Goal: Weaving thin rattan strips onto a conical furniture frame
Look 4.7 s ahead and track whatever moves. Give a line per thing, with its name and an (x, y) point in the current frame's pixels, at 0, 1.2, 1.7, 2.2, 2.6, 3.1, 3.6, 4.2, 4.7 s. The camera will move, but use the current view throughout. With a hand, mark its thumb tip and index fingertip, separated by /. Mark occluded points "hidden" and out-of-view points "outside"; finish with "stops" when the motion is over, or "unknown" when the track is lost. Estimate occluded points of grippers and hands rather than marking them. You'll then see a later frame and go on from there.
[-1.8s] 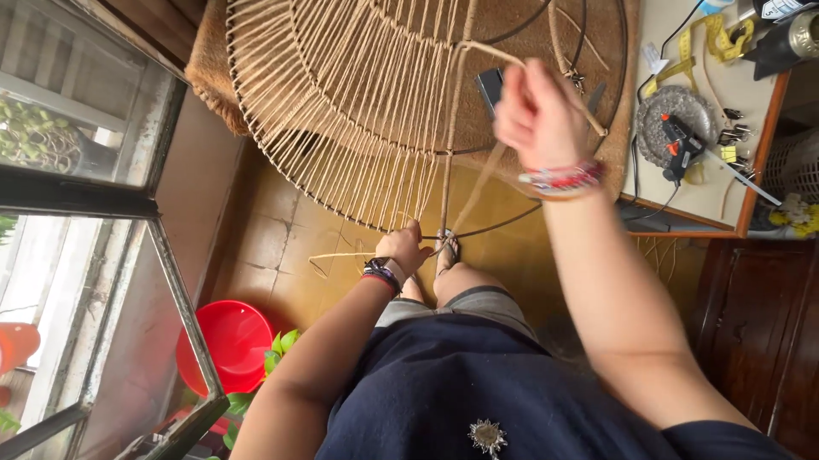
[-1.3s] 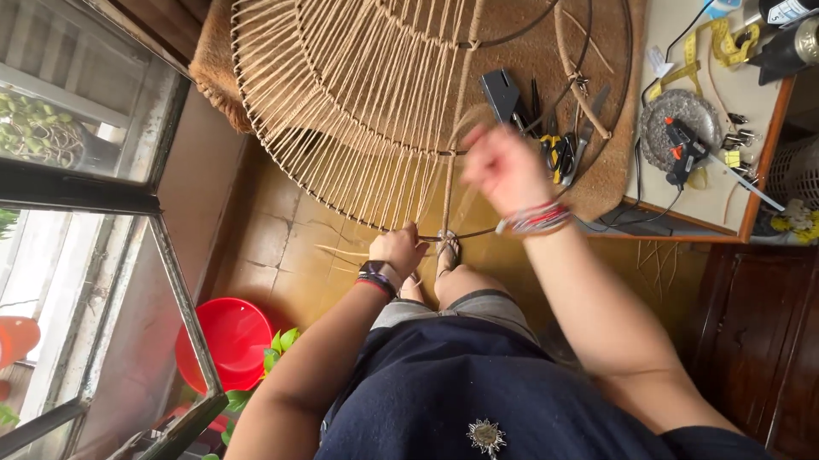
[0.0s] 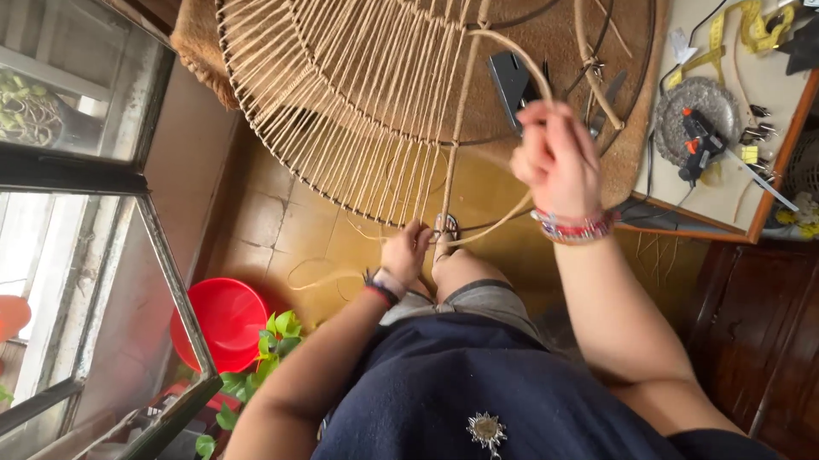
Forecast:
long thin rattan strip: (493, 226) (423, 232) (433, 230) (419, 268) (427, 287) (417, 279) (423, 273) (415, 267) (414, 278)
left hand: (436, 235)/(427, 241) (417, 227)/(420, 231) (447, 204)/(442, 190) (417, 265)/(431, 262) (422, 270)/(419, 295) (419, 267)/(421, 287) (429, 275)/(418, 283) (429, 281)/(412, 283) (417, 273)/(404, 281)
right hand: (551, 127)/(519, 124) (449, 258)/(438, 255) (435, 230)/(432, 227) (454, 325)/(443, 325) (451, 301)/(453, 308) (427, 281)/(421, 280) (441, 291)/(445, 291) (444, 283)/(433, 276) (451, 284)/(436, 272)

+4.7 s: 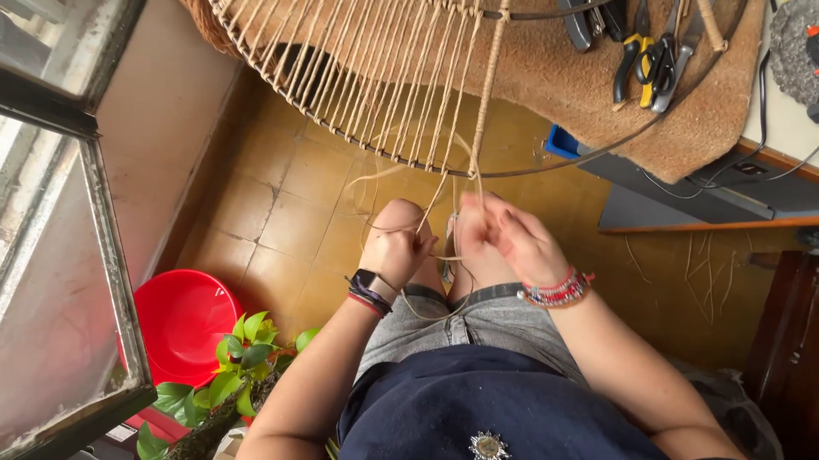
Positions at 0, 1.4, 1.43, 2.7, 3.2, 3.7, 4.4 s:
long thin rattan strip: (429, 236) (438, 244) (436, 245) (481, 57) outside (507, 15) (487, 156)
left hand: (431, 240)/(412, 251) (455, 238)/(446, 262) (446, 241)/(442, 267) (494, 94)/(480, 98) outside outside/(500, 5) (481, 127)/(487, 148)
right hand: (488, 230)/(465, 215) (463, 269)/(465, 276) (469, 269)/(471, 274) outside outside (552, 26)/(527, 27) (510, 195)/(510, 203)

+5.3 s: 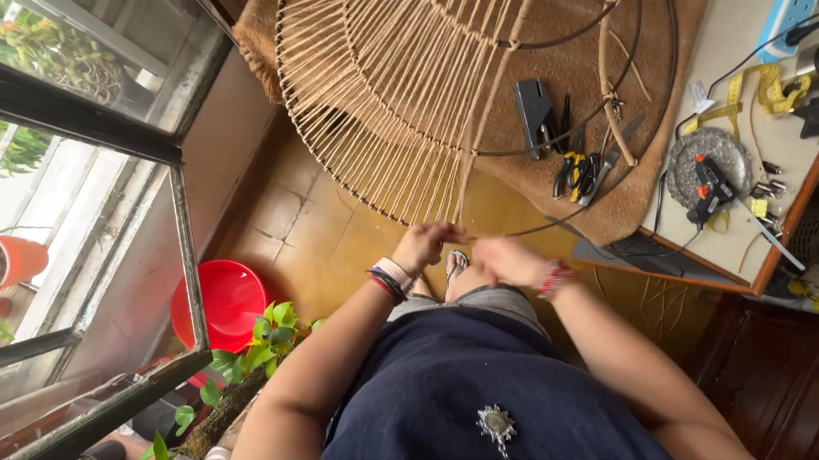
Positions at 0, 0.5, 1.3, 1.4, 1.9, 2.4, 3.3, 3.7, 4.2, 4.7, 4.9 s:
long thin rattan strip: (463, 238) (450, 231) (454, 207) (461, 199) (445, 238) (449, 237) (430, 236) (337, 256) stops
left hand: (450, 224)/(458, 234) (446, 224)/(454, 234) (447, 237)/(427, 235) (444, 239)/(431, 233) (446, 247)/(435, 210) (430, 232)/(441, 198) (426, 234)/(441, 201) (426, 231)/(443, 193) (411, 229)/(435, 194) stops
right hand: (475, 265)/(471, 259) (466, 209)/(447, 217) (488, 202)/(466, 192) (490, 214)/(464, 211) (484, 219)/(469, 235) (474, 191)/(452, 188) (458, 213)/(438, 197) (425, 112)/(435, 39) (387, 42)/outside (399, 67)/outside (404, 72)/outside

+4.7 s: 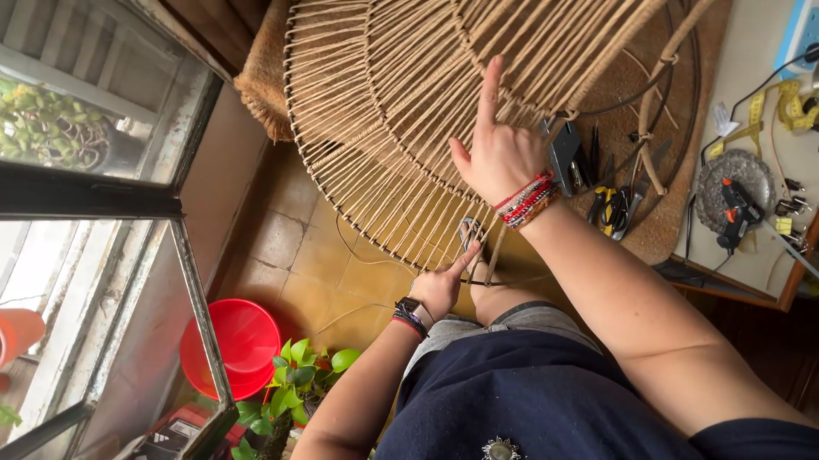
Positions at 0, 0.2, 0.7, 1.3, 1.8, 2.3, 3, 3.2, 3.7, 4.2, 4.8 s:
left hand: (450, 281)/(476, 246) (451, 280)/(475, 245) (455, 281)/(476, 247) (455, 283)/(477, 247) (462, 280)/(482, 249) (463, 281)/(482, 249) (471, 261)/(480, 230) (473, 203)/(474, 167) (481, 108)/(499, 51) (547, 11)/outside (578, 5)/outside
right hand: (446, 132)/(494, 62) (452, 137)/(508, 69) (484, 155)/(546, 94) (497, 172)/(551, 113) (520, 193)/(572, 128) (519, 191)/(566, 120) (530, 180)/(559, 114) (522, 182)/(555, 112) (502, 163)/(556, 107) (509, 151)/(556, 105) (508, 153)/(556, 106)

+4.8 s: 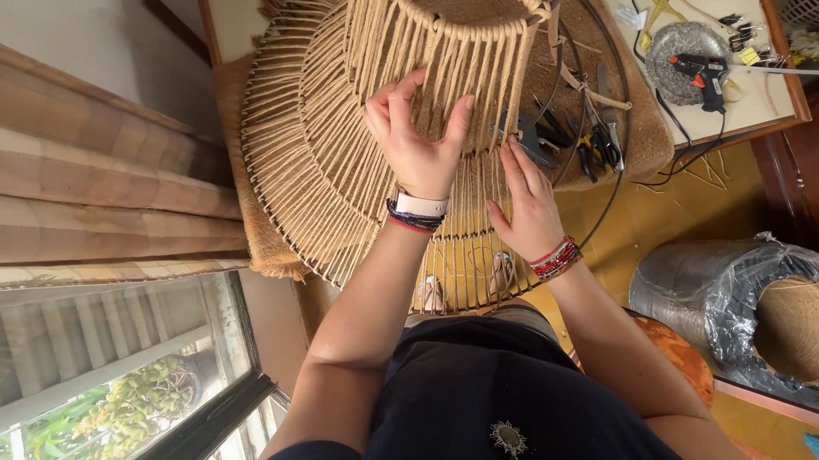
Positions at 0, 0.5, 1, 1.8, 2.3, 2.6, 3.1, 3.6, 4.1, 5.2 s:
left hand: (470, 99)/(422, 75) (506, 65)/(492, 22) (536, 20)/(525, 26) (558, 27)/(504, 50) (567, 20)/(512, 29) (534, 87)/(507, 18) (466, 197)/(448, 158) (422, 253)/(423, 237) (490, 269)/(488, 266) (528, 260)/(533, 251)
right hand: (491, 199)/(502, 149) (496, 199)/(503, 150) (531, 166)/(515, 145) (537, 141)/(525, 128) (503, 144)/(526, 130) (503, 144)/(526, 129) (500, 150)/(521, 127) (524, 215)/(523, 186) (551, 222)/(542, 216) (523, 216)/(509, 213)

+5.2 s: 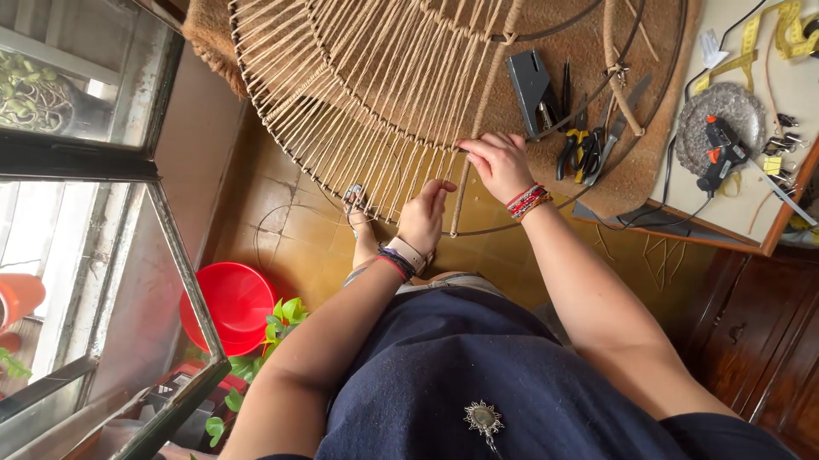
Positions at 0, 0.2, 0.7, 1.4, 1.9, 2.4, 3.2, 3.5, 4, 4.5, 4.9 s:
left hand: (441, 192)/(452, 189) (441, 192)/(451, 185) (430, 217)/(440, 191) (436, 226)/(446, 195) (437, 228)/(442, 194) (396, 206)/(398, 170) (364, 47)/(362, 33) (387, 17)/(388, 6) (372, 42)/(373, 30) (332, 77)/(351, 50) (323, 134)/(348, 101)
right hand: (469, 155)/(459, 143) (468, 156)/(460, 143) (468, 155)/(460, 145) (473, 158)/(459, 144) (471, 159)/(459, 144) (465, 153)/(461, 143) (444, 167)/(467, 152) (443, 171)/(466, 157) (444, 168)/(466, 149) (426, 186)/(455, 145) (401, 191)/(419, 146)

